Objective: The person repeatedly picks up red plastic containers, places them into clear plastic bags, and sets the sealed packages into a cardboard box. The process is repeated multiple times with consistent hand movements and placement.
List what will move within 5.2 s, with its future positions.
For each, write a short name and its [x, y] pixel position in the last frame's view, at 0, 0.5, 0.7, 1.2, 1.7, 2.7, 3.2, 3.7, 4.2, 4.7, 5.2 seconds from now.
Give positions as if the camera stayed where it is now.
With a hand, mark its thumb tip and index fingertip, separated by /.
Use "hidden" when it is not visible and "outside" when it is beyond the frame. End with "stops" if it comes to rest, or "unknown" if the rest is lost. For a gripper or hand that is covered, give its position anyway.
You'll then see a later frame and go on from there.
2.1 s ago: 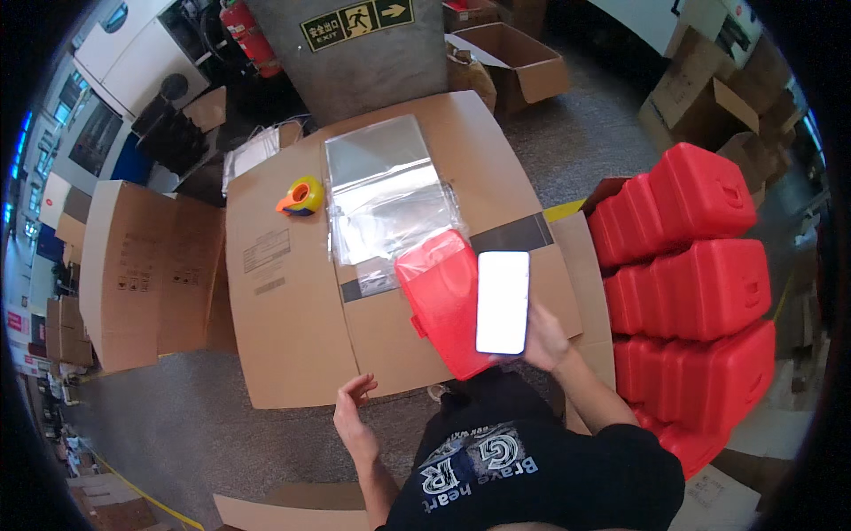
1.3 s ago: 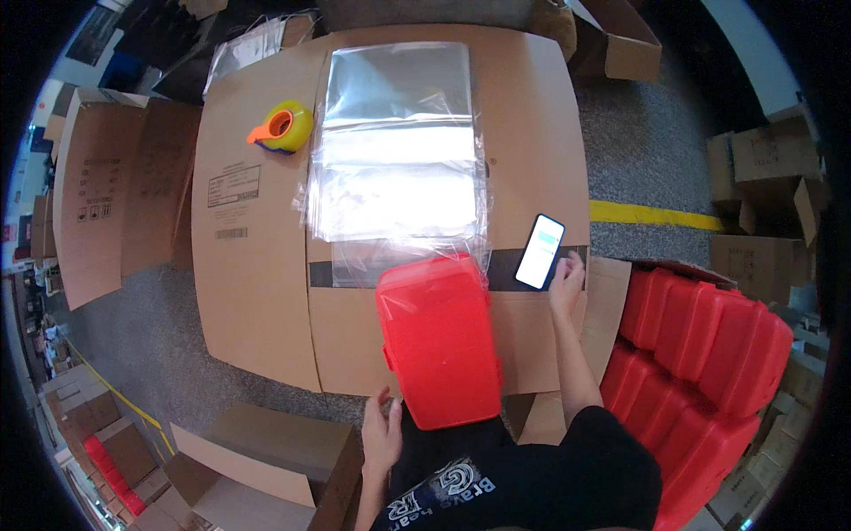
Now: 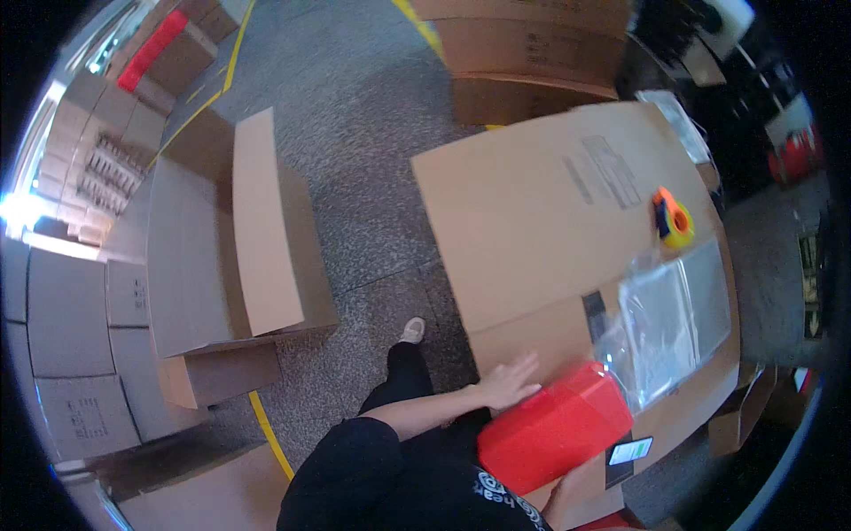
clear plastic bag: [645, 348] [645, 348] [645, 348] [645, 348] [645, 348] [636, 358] [633, 351] [629, 352] [638, 354] [637, 358] [627, 349]
large open cardboard box: [233, 239] [216, 233] [220, 240] [278, 288] [310, 233] [389, 290] stops
left hand: [531, 378]/[531, 350] [264, 250]/[242, 248] [265, 260]/[250, 250] [299, 382]/[292, 369] [334, 314]/[333, 295] [551, 394]/[572, 373] [540, 348]/[541, 334] [545, 366]/[551, 359] [561, 377]/[582, 357] [567, 365]/[582, 362] [552, 364]/[556, 353]
right hand: [587, 438]/[601, 435] [558, 443]/[585, 433] [565, 448]/[590, 432] [512, 428]/[535, 412] [477, 434]/[492, 427] [588, 432]/[599, 427] [585, 450]/[585, 433] [567, 461]/[561, 442] [599, 440]/[618, 439] [604, 435]/[620, 435] [583, 431]/[615, 429]

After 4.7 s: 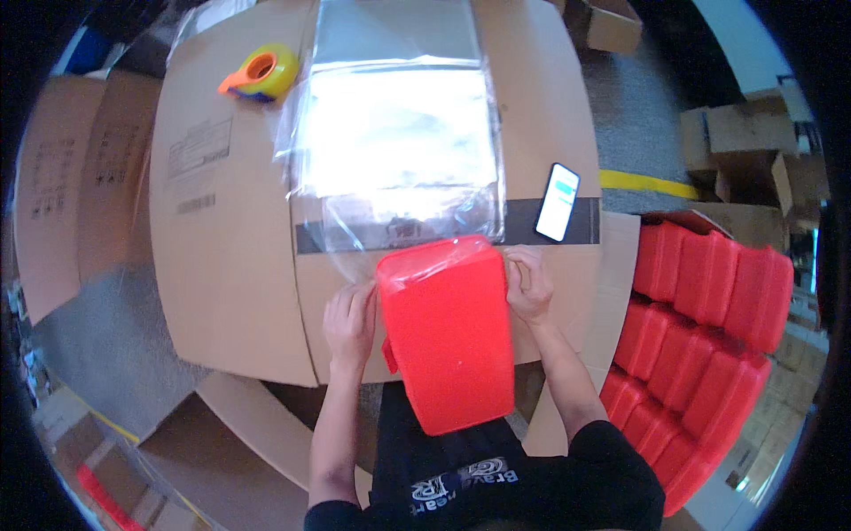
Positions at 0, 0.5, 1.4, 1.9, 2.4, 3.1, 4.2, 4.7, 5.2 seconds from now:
red plastic container: [448, 333] [454, 335] [454, 335] [465, 327] [421, 338] [444, 334] [430, 339] stops
clear plastic bag: [406, 186] [391, 192] [384, 171] stops
left hand: [373, 299]/[373, 283] [371, 310]/[366, 294] [370, 327]/[346, 298] [390, 335]/[409, 327] [388, 380]/[364, 352] [399, 357]/[383, 334] [393, 354]/[370, 332] stops
right hand: [500, 266]/[509, 247] [477, 296]/[499, 249] [477, 295]/[502, 246] [498, 312]/[521, 281] [467, 315]/[476, 299] [472, 318]/[501, 287] [426, 339]/[436, 296] [456, 315]/[470, 272] [452, 316]/[466, 273]

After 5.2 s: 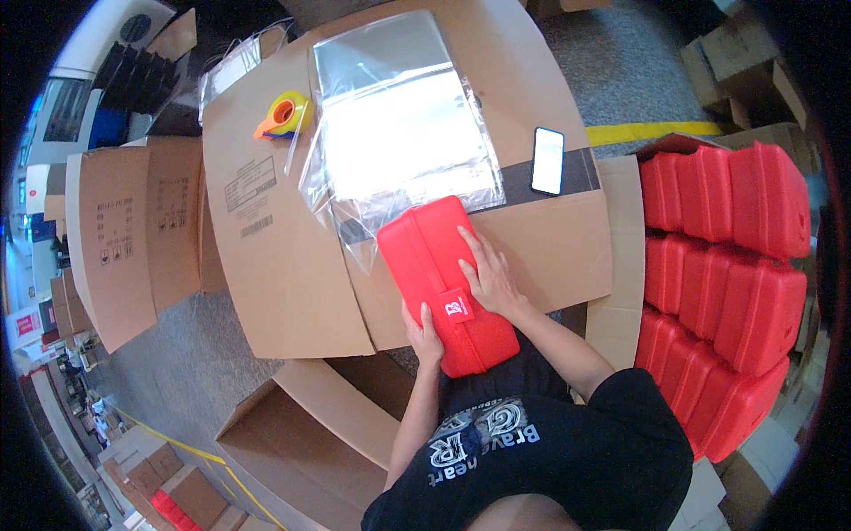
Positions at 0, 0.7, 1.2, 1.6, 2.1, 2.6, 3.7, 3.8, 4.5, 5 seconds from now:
red plastic container: [447, 285] [442, 284] [443, 284] [433, 283] [430, 284] [430, 290] [474, 270] [471, 271] [457, 276] [449, 280]
left hand: [422, 305]/[406, 294] [415, 305]/[404, 295] [404, 303]/[402, 292] [383, 309]/[397, 293] [380, 313]/[393, 299] [391, 310]/[399, 297] [495, 296]/[488, 233] [486, 290]/[509, 227] [452, 288]/[484, 242] [450, 291]/[473, 244]
right hand: [463, 265]/[466, 228] [418, 292]/[420, 248] [412, 289]/[410, 249] [391, 307]/[392, 257] [390, 308]/[385, 262] [423, 293]/[417, 253] [517, 237]/[520, 237] [513, 240]/[512, 241] [493, 255]/[492, 257] [476, 242]/[474, 251]

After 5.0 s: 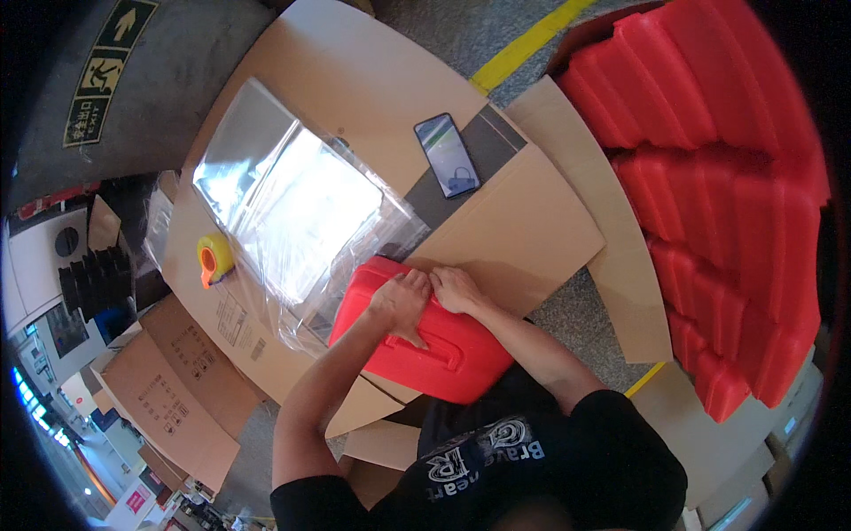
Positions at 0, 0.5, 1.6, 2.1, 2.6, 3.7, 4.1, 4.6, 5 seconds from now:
red plastic container: [420, 331] [421, 331] [427, 327] [427, 333] [419, 359] [398, 384] [401, 386] [406, 390] [431, 367]
clear plastic bag: [319, 252] [319, 252] [319, 252] [319, 252] [319, 252] [323, 286] [313, 285] [322, 291] [330, 286]
left hand: [422, 347]/[423, 286] [425, 352]/[426, 290] [423, 357]/[430, 301] [398, 376]/[360, 363] [349, 331]/[350, 320] [383, 391]/[382, 366] [381, 399]/[386, 370] [387, 399]/[388, 374] [388, 347]/[390, 327]
right hand: [429, 275]/[436, 280] [436, 269]/[438, 274] [479, 278]/[476, 278] [459, 307]/[455, 285] [445, 371]/[415, 344] [365, 298]/[350, 301] [342, 298]/[333, 297] [353, 302]/[344, 302] [381, 294]/[378, 288]

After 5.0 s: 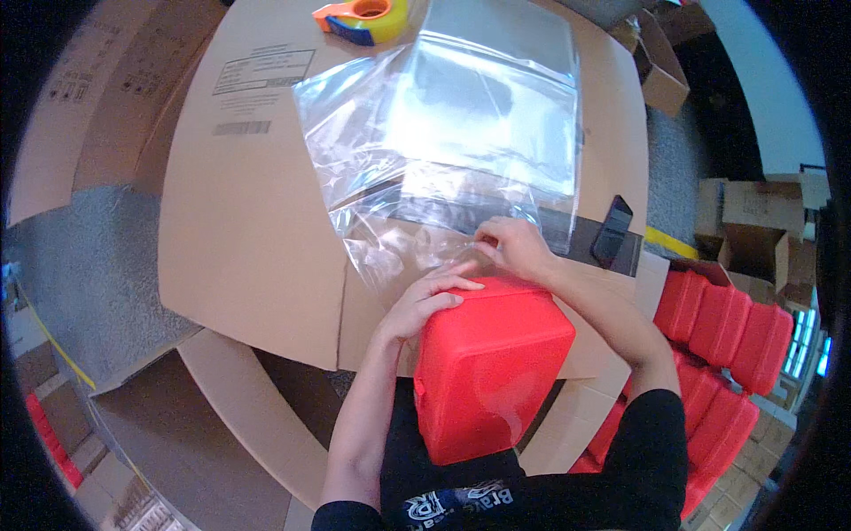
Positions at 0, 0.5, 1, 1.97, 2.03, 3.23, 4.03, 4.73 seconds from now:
red plastic container: [489, 365] [500, 371] [500, 367] [508, 357] [509, 356] [470, 358] stops
clear plastic bag: [406, 179] [508, 194] [508, 215] [532, 235] [535, 235] [470, 239] [458, 221] [464, 234]
left hand: [457, 304]/[477, 287] [465, 311]/[486, 294] [448, 292]/[453, 260] [498, 315]/[511, 295] [497, 310]/[511, 293] [416, 284]/[432, 288] [383, 308]/[414, 304] [401, 341]/[389, 315]
right hand: [481, 249]/[482, 242] [511, 269]/[515, 267] [550, 303]/[550, 292] [542, 337]/[547, 333] [542, 341]/[548, 336] [541, 308]/[539, 306] [528, 311]/[525, 315] [526, 345]/[528, 340]

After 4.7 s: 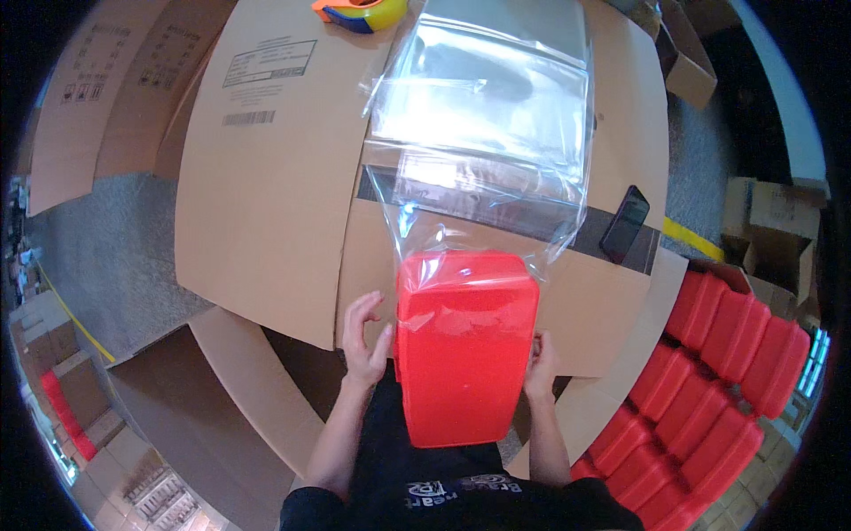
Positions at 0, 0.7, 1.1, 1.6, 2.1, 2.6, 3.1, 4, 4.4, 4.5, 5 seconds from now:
red plastic container: [464, 346] [462, 348] [467, 350] [468, 333] [458, 322] [469, 302] [387, 334] [286, 436] [321, 423] [323, 422] [274, 455]
clear plastic bag: [472, 219] [465, 238] [470, 252] [476, 272] [459, 294] [466, 283] [383, 329] [279, 434] [320, 422] [322, 421] [274, 455]
left hand: [394, 323]/[383, 297] [390, 314]/[383, 297] [389, 342]/[395, 309] [384, 379]/[391, 347] [407, 410]/[378, 376] [395, 423]/[366, 373] [360, 390]/[284, 361] [294, 463]/[291, 455] [326, 424]/[337, 429] [330, 420]/[337, 421] [285, 446]/[286, 429]
right hand: [528, 337]/[530, 332] [529, 313]/[530, 306] [519, 344]/[517, 338] [513, 374]/[509, 371] [487, 409]/[499, 383] [516, 411]/[510, 403] [461, 292]/[464, 276] [291, 402]/[296, 387] [315, 409]/[313, 394] [316, 409]/[313, 395] [245, 435]/[243, 427]

